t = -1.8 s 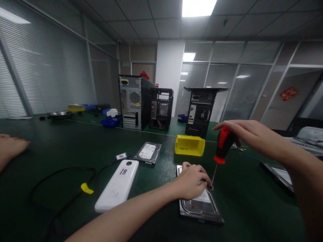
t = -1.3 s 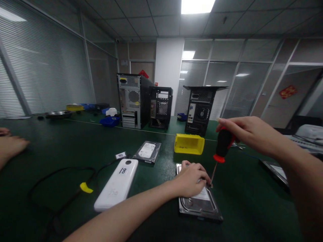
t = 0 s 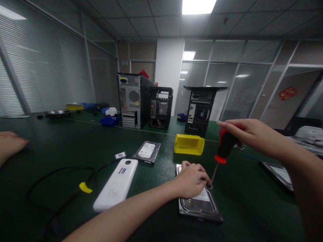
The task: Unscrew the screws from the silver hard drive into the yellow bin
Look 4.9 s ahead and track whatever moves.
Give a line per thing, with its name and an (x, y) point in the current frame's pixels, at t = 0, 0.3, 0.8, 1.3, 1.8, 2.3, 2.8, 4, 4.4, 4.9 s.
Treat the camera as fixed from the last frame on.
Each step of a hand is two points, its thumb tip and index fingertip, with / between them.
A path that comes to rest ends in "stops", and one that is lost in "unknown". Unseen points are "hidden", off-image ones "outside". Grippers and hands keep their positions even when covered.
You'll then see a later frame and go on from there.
right hand: (218, 125)/(219, 136) (220, 123)/(221, 135) (222, 123)/(220, 134) (214, 127)/(214, 134) (216, 127)/(212, 131) (216, 128)/(211, 129) (212, 130)/(212, 133) (216, 129)/(216, 135) (216, 130)/(216, 135) (215, 131)/(214, 134)

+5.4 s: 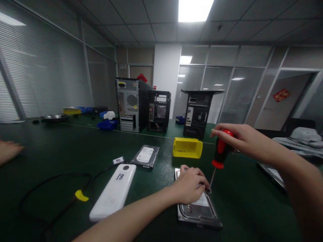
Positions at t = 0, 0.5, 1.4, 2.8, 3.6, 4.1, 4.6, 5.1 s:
right hand: (213, 134)/(213, 139) (212, 135)/(212, 139) (212, 134)/(211, 137) (213, 136)/(223, 144) (214, 131)/(212, 134) (214, 133)/(211, 136) (219, 126)/(216, 138) (216, 131)/(213, 135)

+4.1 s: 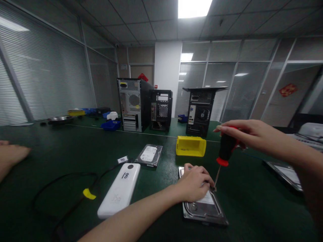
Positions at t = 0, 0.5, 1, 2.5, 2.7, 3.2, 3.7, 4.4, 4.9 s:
right hand: (218, 130)/(214, 133) (223, 123)/(220, 135) (220, 128)/(216, 133) (223, 128)/(217, 132) (221, 130)/(217, 131) (222, 127)/(216, 133) (224, 125)/(214, 129) (224, 130)/(219, 137) (223, 127)/(216, 135)

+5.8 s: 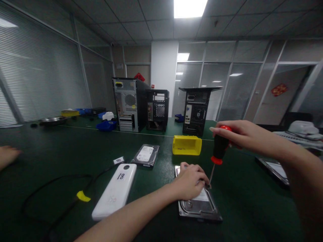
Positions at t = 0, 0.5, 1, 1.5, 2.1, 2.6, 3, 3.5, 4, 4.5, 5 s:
right hand: (212, 134)/(217, 142) (212, 132)/(220, 144) (212, 127)/(217, 138) (211, 125)/(208, 130) (216, 124)/(210, 129) (214, 127)/(215, 133) (211, 130)/(215, 136) (213, 130)/(213, 136) (214, 133)/(220, 138) (213, 138)/(219, 143) (216, 136)/(217, 139)

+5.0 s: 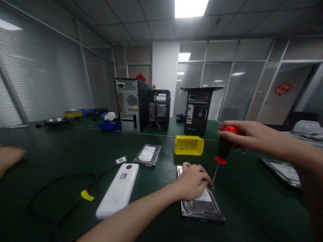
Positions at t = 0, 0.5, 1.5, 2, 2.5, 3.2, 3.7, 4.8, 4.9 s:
right hand: (219, 136)/(220, 138) (214, 134)/(214, 131) (216, 131)/(216, 136) (215, 133)/(218, 137) (214, 131)/(214, 137) (215, 126)/(211, 131) (216, 129)/(210, 131) (210, 134)/(222, 141) (209, 133)/(220, 140)

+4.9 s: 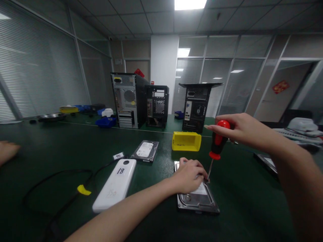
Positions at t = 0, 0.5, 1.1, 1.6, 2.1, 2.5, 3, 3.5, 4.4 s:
right hand: (206, 128)/(216, 135) (215, 122)/(218, 135) (207, 125)/(204, 124) (209, 124)/(206, 122) (208, 124)/(204, 125) (211, 120)/(207, 127) (209, 123)/(205, 122) (212, 124)/(209, 128) (213, 118)/(213, 129)

